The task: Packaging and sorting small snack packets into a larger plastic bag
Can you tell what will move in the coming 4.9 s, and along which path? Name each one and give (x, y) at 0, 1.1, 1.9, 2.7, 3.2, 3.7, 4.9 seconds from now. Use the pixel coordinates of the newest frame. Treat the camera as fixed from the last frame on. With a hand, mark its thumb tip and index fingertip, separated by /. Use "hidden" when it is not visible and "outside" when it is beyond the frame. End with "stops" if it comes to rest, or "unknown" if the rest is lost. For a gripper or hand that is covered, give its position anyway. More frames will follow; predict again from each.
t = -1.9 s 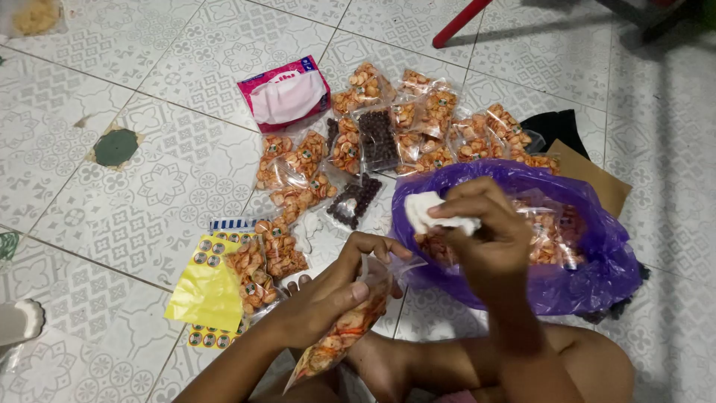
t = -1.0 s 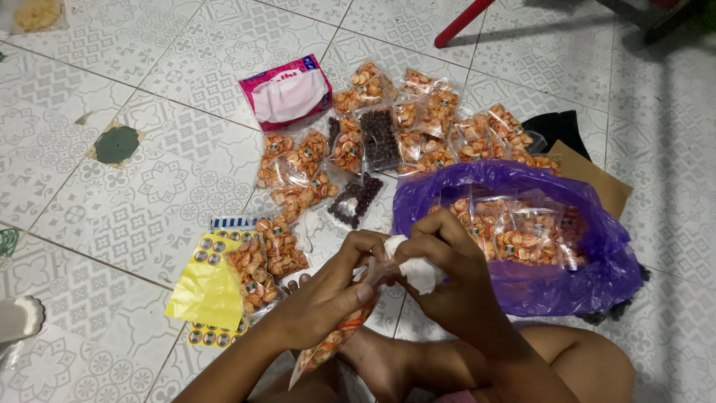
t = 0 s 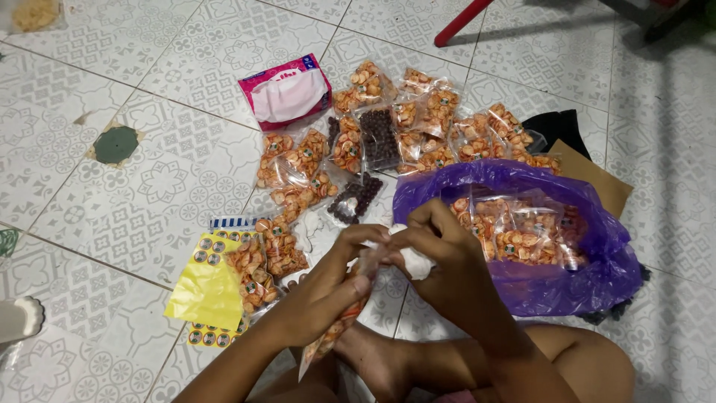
crumpled white tissue: (413, 259) (431, 270) (421, 266) (396, 233) (410, 235) (407, 234) (395, 249)
clear packet of orange snacks: (340, 310) (357, 314) (366, 323) (351, 313) (340, 295) (359, 260) (344, 265)
left hand: (365, 277)/(388, 240) (390, 340)/(393, 274) (366, 259)/(371, 267) (378, 249)/(364, 227) (344, 220)/(365, 210) (363, 243)/(371, 220) (336, 233)/(351, 218)
right hand: (391, 251)/(390, 243) (397, 276)/(395, 275) (395, 269)/(390, 265) (369, 238)/(376, 238) (388, 244)/(392, 212) (381, 242)/(392, 201) (369, 254)/(384, 223)

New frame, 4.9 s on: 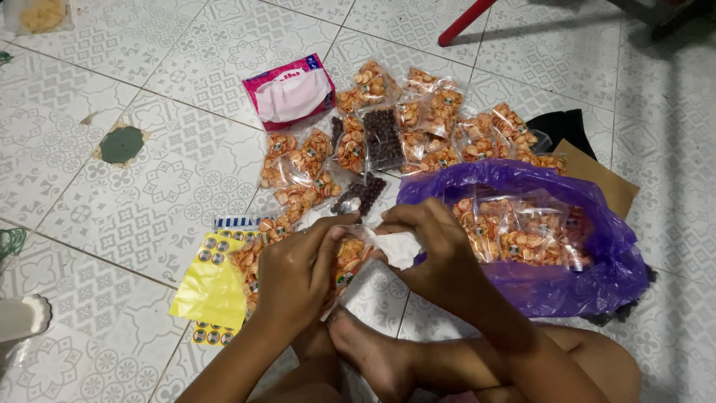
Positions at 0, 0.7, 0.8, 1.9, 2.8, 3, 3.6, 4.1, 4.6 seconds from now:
crumpled white tissue: (397, 247) (403, 239) (400, 241) (373, 236) (371, 221) (379, 223) hidden hidden hidden
clear packet of orange snacks: (347, 263) (350, 262) (350, 261) (347, 294) (353, 276) (353, 277) (398, 266) (523, 222) (509, 228)
left hand: (339, 232)/(354, 217) (347, 238)/(357, 218) (347, 238)/(358, 217) (343, 223)/(368, 222) (349, 219)/(338, 227) (347, 218)/(338, 226) (368, 212)/(365, 214) (448, 293)/(474, 256) (458, 290)/(460, 290)
right hand: (371, 252)/(387, 222) (384, 250)/(386, 206) (391, 249)/(385, 206) (394, 268)/(365, 242) (359, 227)/(346, 209) (367, 231)/(374, 240) (382, 296)/(391, 278) (498, 226)/(516, 202) (492, 230)/(517, 220)

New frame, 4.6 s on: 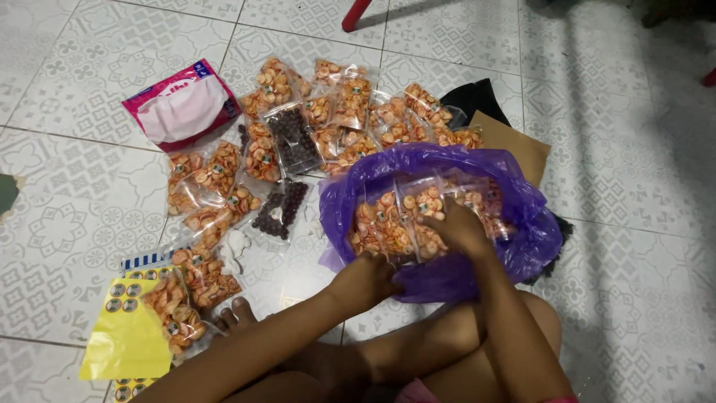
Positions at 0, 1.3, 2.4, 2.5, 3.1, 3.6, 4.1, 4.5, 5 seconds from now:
crumpled white tissue: hidden (231, 338) (336, 209) (341, 207) (284, 219) (249, 322) (266, 278) (265, 268) (263, 255)
clear packet of orange snacks: (426, 218) (388, 234) stops
clear packet of orange snacks: (173, 313) (186, 318) (262, 237) (268, 257) (266, 271) (243, 246) (250, 280) (240, 301) (245, 284)
yellow sticker sheet: (128, 330) (127, 343) (107, 346) stops
left hand: (391, 289)/(394, 287) (195, 295)/(162, 280) (209, 279)/(259, 243) (118, 318)/(252, 239) (235, 312)/(266, 229) (201, 269)/(262, 232) (245, 318)/(268, 262) (263, 330)/(255, 272) (251, 314)/(241, 257)
right hand: (412, 223)/(439, 205) (178, 340)/(192, 312) (301, 200)/(307, 175) (309, 205)/(313, 191) (304, 221)/(299, 225) (258, 364)/(237, 342) (280, 338)/(257, 312) (287, 319)/(255, 291) (279, 301)/(256, 279)

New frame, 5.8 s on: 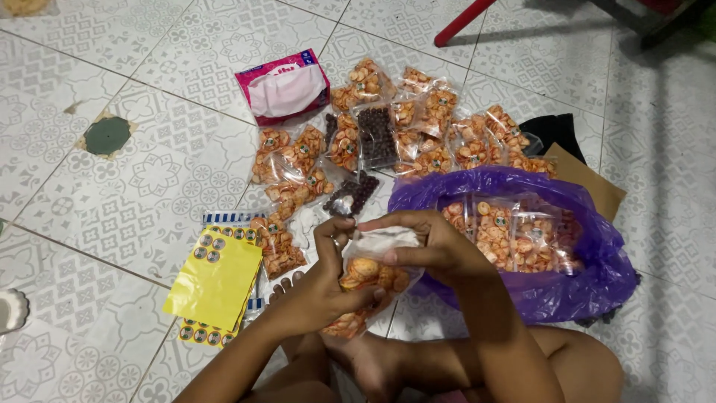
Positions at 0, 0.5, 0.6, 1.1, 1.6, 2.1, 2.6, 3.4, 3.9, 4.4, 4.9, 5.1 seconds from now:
crumpled white tissue: (386, 241) (421, 210) (422, 228) (363, 197) (427, 270) (421, 232) (428, 241) hidden hidden (420, 213) (413, 246) (413, 251)
clear packet of orange snacks: (369, 280) (376, 247) (371, 257) (333, 254) (360, 247) (360, 266) (363, 273) (365, 279) (369, 283) (372, 286) (366, 274) (367, 274)
left hand: (374, 286)/(351, 227) (398, 283)/(351, 204) (400, 268)/(340, 191) (307, 210)/(368, 209) (379, 277)/(330, 185) (380, 285)/(370, 219) (381, 294)/(371, 229) (386, 293)/(384, 250) (388, 306)/(377, 255) (383, 309)/(376, 264) (376, 287)/(365, 260) (373, 274)/(373, 256)
right hand: (387, 259)/(362, 230) (390, 212)/(408, 217) (430, 180)/(421, 204) (361, 257)/(336, 230) (460, 251)/(437, 233) (394, 256)/(401, 205) (390, 268)/(392, 222) (390, 260)/(400, 264) (396, 256)/(392, 258) (423, 221)/(417, 212) (385, 266)/(398, 243) (387, 265)/(393, 237)

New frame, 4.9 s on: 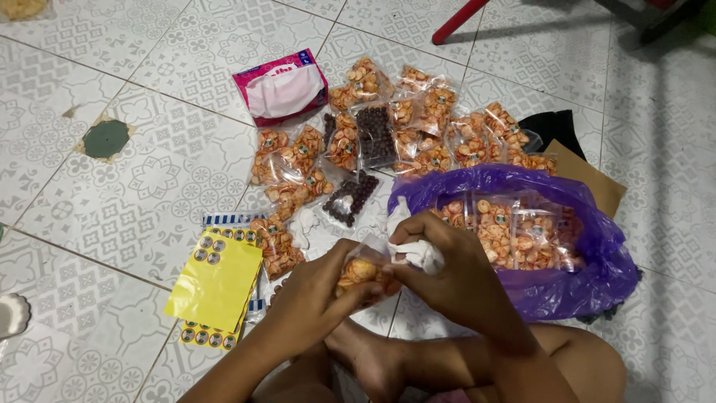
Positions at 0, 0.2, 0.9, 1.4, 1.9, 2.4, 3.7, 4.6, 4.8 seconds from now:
crumpled white tissue: (412, 246) (412, 251) (404, 255) (396, 247) (399, 237) (406, 239) (421, 228) (443, 243) (442, 249)
clear packet of orange snacks: (366, 275) (367, 275) (365, 278) (363, 285) (359, 277) (350, 262) (359, 248) (371, 286) (371, 286)
left hand: (376, 288)/(364, 261) (372, 275)/(372, 257) (365, 261)/(362, 255) (362, 263)/(357, 254) (351, 243)/(355, 238) (341, 235)/(338, 217) (362, 216)/(379, 190) (375, 230)/(396, 197) (378, 231)/(400, 196)
right hand: (384, 267)/(397, 244) (386, 266)/(392, 238) (376, 262)/(381, 220) (369, 263)/(370, 211) (371, 252)/(366, 205) (379, 247)/(382, 193) (379, 239)/(405, 184) (411, 266)/(429, 219) (404, 274)/(431, 234)

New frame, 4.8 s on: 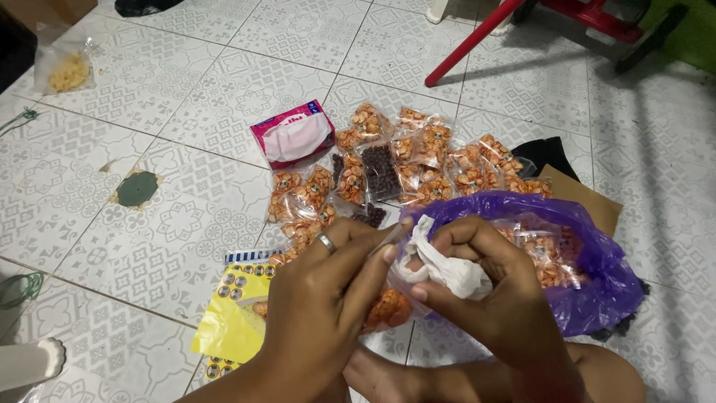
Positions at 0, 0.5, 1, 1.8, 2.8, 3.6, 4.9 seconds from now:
crumpled white tissue: (445, 266) (451, 260) (454, 258) (459, 255) (451, 267) (455, 280) (428, 298)
clear packet of orange snacks: (388, 300) (401, 297) (404, 289) (404, 287) (398, 287) (388, 293) (348, 298)
left hand: (392, 253)/(407, 224) (397, 259)/(415, 222) (400, 255)/(420, 215) (405, 249)/(423, 211) (402, 245)/(418, 207) (397, 228)/(410, 209) (362, 227)/(380, 227)
right hand: (415, 290)/(435, 254) (417, 279)/(431, 256) (409, 278)/(407, 270) (422, 276)/(437, 239) (422, 280)/(442, 225) (430, 298)/(465, 227) (403, 338)/(388, 256)

